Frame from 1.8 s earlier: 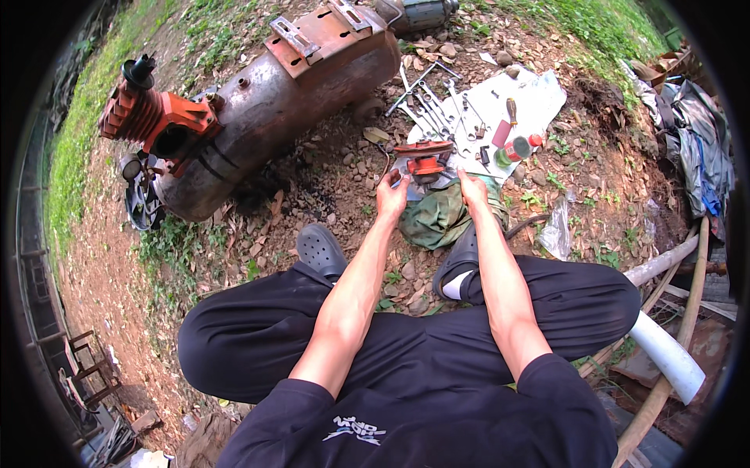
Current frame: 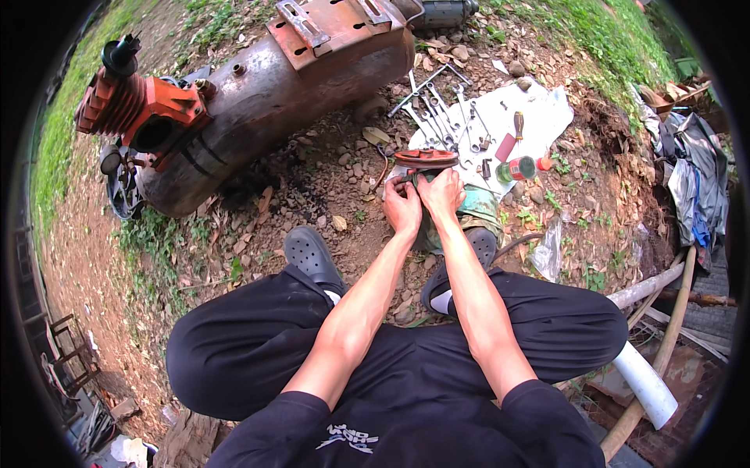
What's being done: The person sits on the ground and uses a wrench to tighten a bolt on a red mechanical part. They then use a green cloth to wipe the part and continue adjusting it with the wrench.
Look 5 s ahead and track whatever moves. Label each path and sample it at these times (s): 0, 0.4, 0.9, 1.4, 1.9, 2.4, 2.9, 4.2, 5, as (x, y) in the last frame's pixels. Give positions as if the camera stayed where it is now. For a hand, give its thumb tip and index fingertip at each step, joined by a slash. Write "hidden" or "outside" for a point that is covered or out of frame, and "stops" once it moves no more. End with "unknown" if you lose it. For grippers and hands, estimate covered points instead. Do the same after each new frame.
green cloth: (459, 208) (458, 210) (459, 210) (459, 212) (443, 210) (444, 213) (439, 216) (435, 220) (447, 218)
left hand: (408, 183)/(400, 180) (419, 186)/(407, 178) (434, 190)/(420, 174) (428, 194)/(422, 178) (421, 193)/(406, 185) (418, 191)/(404, 174) (412, 180)/(408, 176) (412, 181)/(407, 182) (415, 182)/(411, 182)
right hand: (421, 179)/(445, 174) (416, 171)/(436, 160) (439, 172)/(444, 180) (432, 179)/(438, 180) (451, 178)/(451, 174) (415, 175)/(445, 172) (435, 172)/(442, 173) (425, 180)/(436, 179) (414, 174)/(439, 170)

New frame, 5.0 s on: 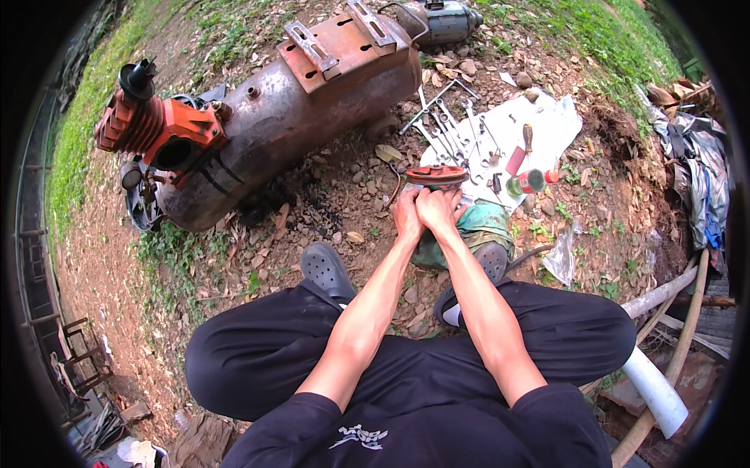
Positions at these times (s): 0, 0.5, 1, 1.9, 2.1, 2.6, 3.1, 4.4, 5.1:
left hand: (425, 197)/(421, 197) (428, 199)/(424, 196) (432, 199)/(424, 194) (433, 197)/(424, 197) (437, 197)/(428, 196) (436, 197)/(428, 195) (420, 192)/(416, 188) (441, 200)/(427, 193) (435, 198)/(426, 186)
right hand: (424, 189)/(448, 185) (435, 199)/(440, 194) (479, 201)/(477, 202) (433, 194)/(443, 201) (437, 187)/(449, 197) (439, 198)/(446, 193) (482, 195)/(477, 193) (467, 196)/(469, 193) (449, 186)/(451, 183)

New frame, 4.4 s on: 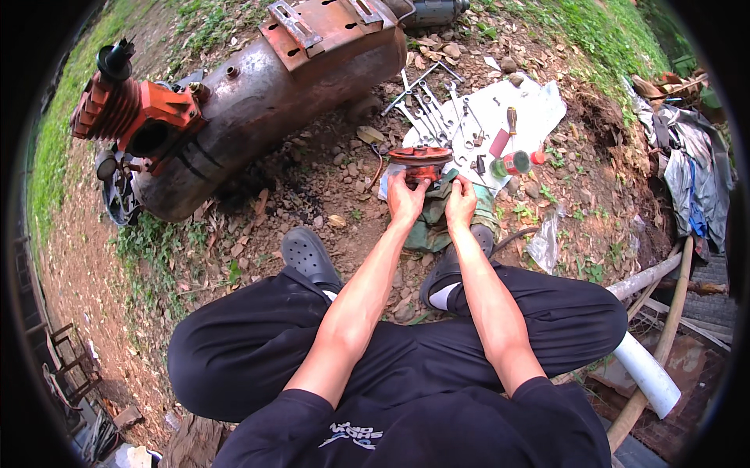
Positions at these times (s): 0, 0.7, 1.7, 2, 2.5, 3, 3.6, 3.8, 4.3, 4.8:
right hand: (449, 179)/(452, 175) (431, 168)/(433, 165) (426, 179)/(437, 174) (429, 172)/(433, 175) (453, 174)/(445, 172) (435, 180)/(440, 172) (438, 176)/(444, 172) (435, 175)/(443, 170) (421, 185)/(434, 172) (428, 189)/(430, 174)

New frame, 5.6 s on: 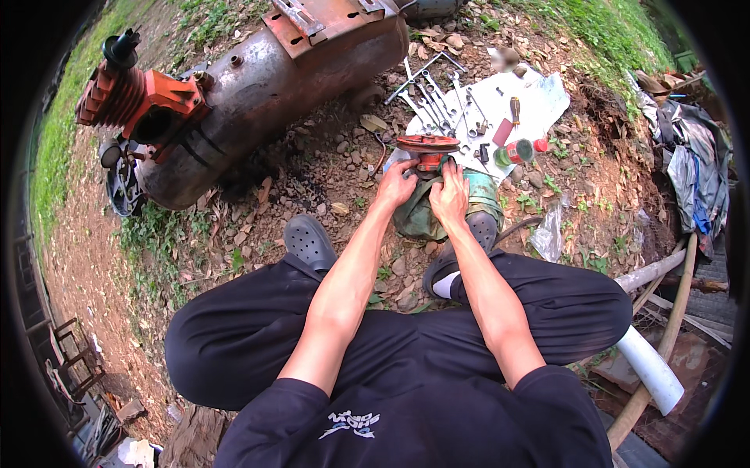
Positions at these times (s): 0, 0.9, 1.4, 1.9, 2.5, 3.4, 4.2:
red pulley wheel assembly: (428, 151) (417, 151) (423, 150) (417, 152) (404, 146) (401, 156) (392, 160)
left hand: (412, 176)/(414, 161) (416, 169)/(404, 159) (425, 171)/(399, 159) (436, 167)/(413, 164) (408, 162)/(372, 139) (389, 147)/(372, 171) (393, 178)/(364, 162)
right hand: (437, 183)/(445, 161) (433, 192)/(431, 196) (439, 168)/(450, 154) (444, 154)/(442, 137) (421, 151)/(426, 154) (413, 165)/(424, 163) (406, 167)/(415, 161)

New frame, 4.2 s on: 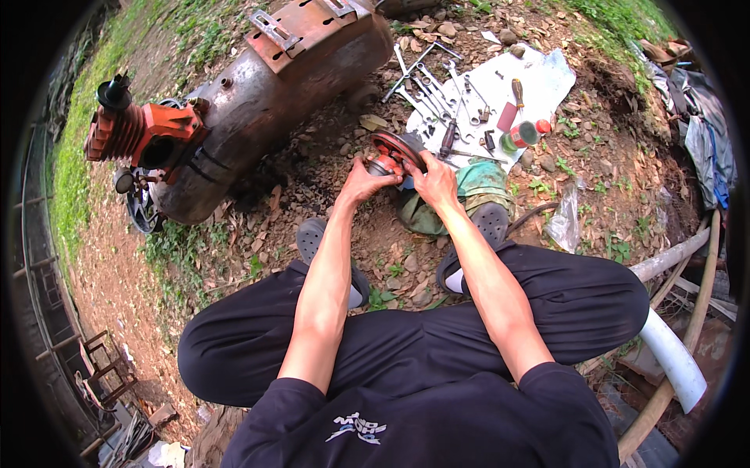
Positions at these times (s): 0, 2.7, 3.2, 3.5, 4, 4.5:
small silver wrench: (471, 154) (472, 148) (456, 142) (436, 140) (436, 144) (458, 143)
left hand: (396, 175)/(369, 162) (394, 159)/(376, 158) (407, 158)/(379, 157) stops
right hand: (409, 163)/(418, 156) (472, 144)/(467, 131) (453, 134)/(445, 138) (416, 141)/(415, 143) (421, 145)/(420, 144) (447, 134)/(444, 134)

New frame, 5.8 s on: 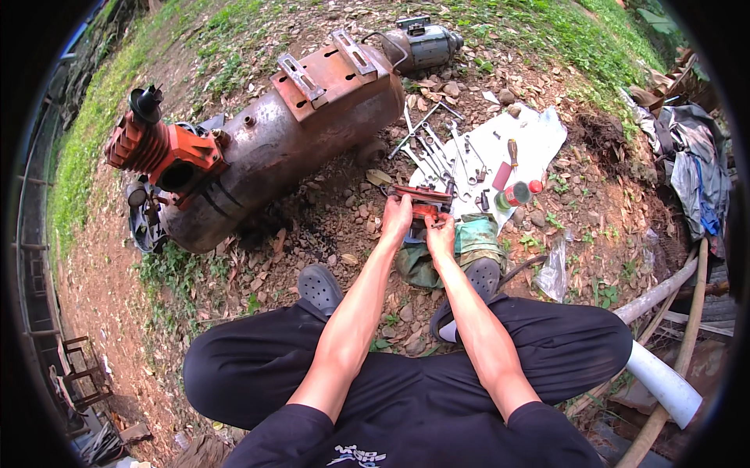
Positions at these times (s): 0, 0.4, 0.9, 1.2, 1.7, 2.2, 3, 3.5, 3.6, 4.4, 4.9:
left hand: (408, 195)/(405, 200) (432, 220)/(402, 196) (436, 224)/(402, 200) (436, 223)/(407, 208) (427, 216)/(396, 195) (425, 217)/(396, 194) (425, 217)/(395, 194) (419, 217)/(394, 196) (421, 217)/(392, 196) (428, 218)/(397, 194) (427, 217)/(408, 200)
right hand: (428, 214)/(439, 214) (466, 211)/(457, 216) (456, 198)/(447, 208) (451, 192)/(443, 208) (460, 206)/(452, 207) (451, 208)/(446, 211) (460, 211)/(459, 211) (458, 212)/(454, 211) (451, 211)/(445, 208) (458, 211)/(454, 214) (459, 208)/(453, 211)

